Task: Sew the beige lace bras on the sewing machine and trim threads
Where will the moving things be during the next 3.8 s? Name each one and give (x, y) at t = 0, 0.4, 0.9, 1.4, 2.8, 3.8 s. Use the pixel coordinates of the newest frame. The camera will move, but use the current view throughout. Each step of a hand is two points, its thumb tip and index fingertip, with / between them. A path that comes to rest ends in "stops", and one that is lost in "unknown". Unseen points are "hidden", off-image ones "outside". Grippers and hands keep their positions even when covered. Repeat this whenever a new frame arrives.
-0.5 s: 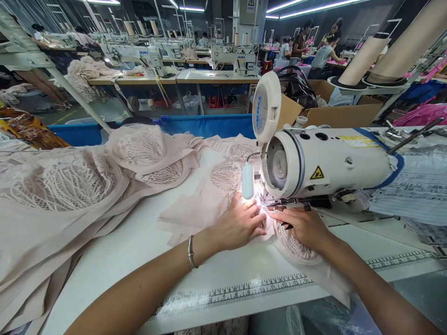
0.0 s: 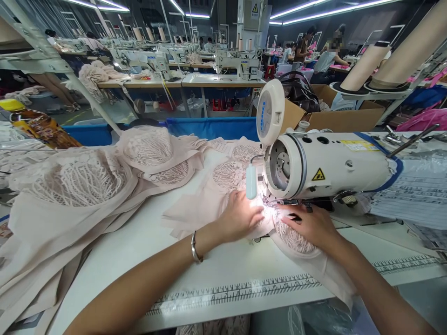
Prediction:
beige lace bra: (239, 152) (227, 163) (187, 159) (186, 159) outside outside
thread snips with black blades: (295, 218) (294, 253) (225, 203) (226, 189) outside outside
left hand: (257, 206)/(255, 206) (216, 151)/(216, 163) (149, 140)/(176, 133) (147, 139)/(170, 132) outside outside
right hand: (290, 214)/(283, 207) (290, 250)/(280, 250) (227, 187)/(224, 200) (229, 175)/(227, 185) outside outside

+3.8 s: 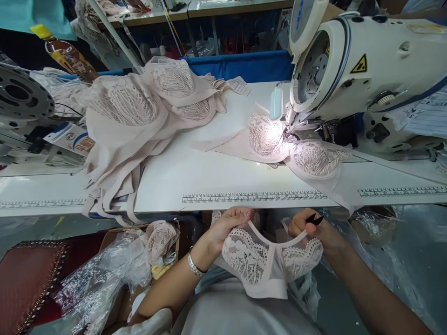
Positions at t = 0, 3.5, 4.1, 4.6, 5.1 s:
beige lace bra: (272, 261) (305, 217) hidden hidden hidden
thread snips with black blades: (313, 221) (334, 232) hidden hidden hidden
right hand: (308, 226)/(310, 241) (338, 235)/(325, 227) unknown

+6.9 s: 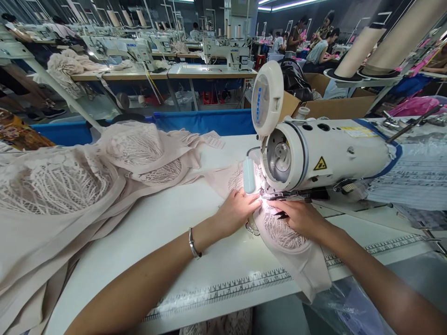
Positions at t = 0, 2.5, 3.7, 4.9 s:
thread snips with black blades: (281, 215) (280, 202) (282, 215) (282, 216)
left hand: (242, 203)/(255, 207) (268, 221)/(261, 214) (263, 217)/(264, 211) (258, 214)/(262, 205)
right hand: (287, 213)/(267, 203) (279, 201)/(275, 199) (291, 208)/(270, 202) (291, 213)/(267, 203)

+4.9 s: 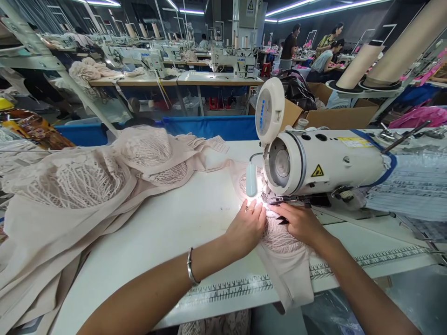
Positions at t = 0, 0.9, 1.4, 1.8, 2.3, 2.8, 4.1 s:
beige lace bra: (268, 214) (263, 222) (258, 225) (254, 223) (253, 223) (248, 222) (237, 209)
left hand: (259, 218)/(263, 209) (257, 214)/(264, 214) (265, 220)/(265, 223) (263, 213)/(258, 216) (257, 211)/(256, 216) (255, 211)/(255, 217) (262, 220)/(265, 221)
right hand: (292, 218)/(269, 207) (287, 217)/(268, 208) (293, 217)/(276, 219) (289, 215)/(268, 213) (288, 216)/(269, 216) (287, 215)/(270, 215) (282, 215)/(271, 218)

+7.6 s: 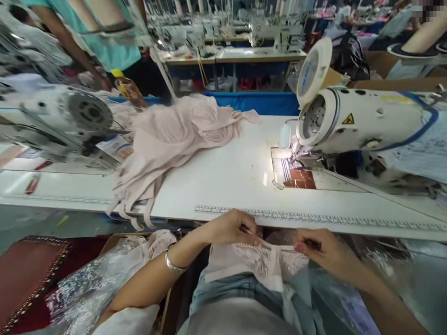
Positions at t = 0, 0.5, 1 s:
beige lace bra: (265, 262) (282, 271) (283, 275)
thread snips with black blades: (312, 245) (326, 237) (329, 243)
left hand: (266, 247)/(249, 246) (262, 224)/(246, 235) (264, 226)/(244, 236)
right hand: (292, 244)/(311, 255) (314, 236)/(317, 253) (320, 245)/(321, 258)

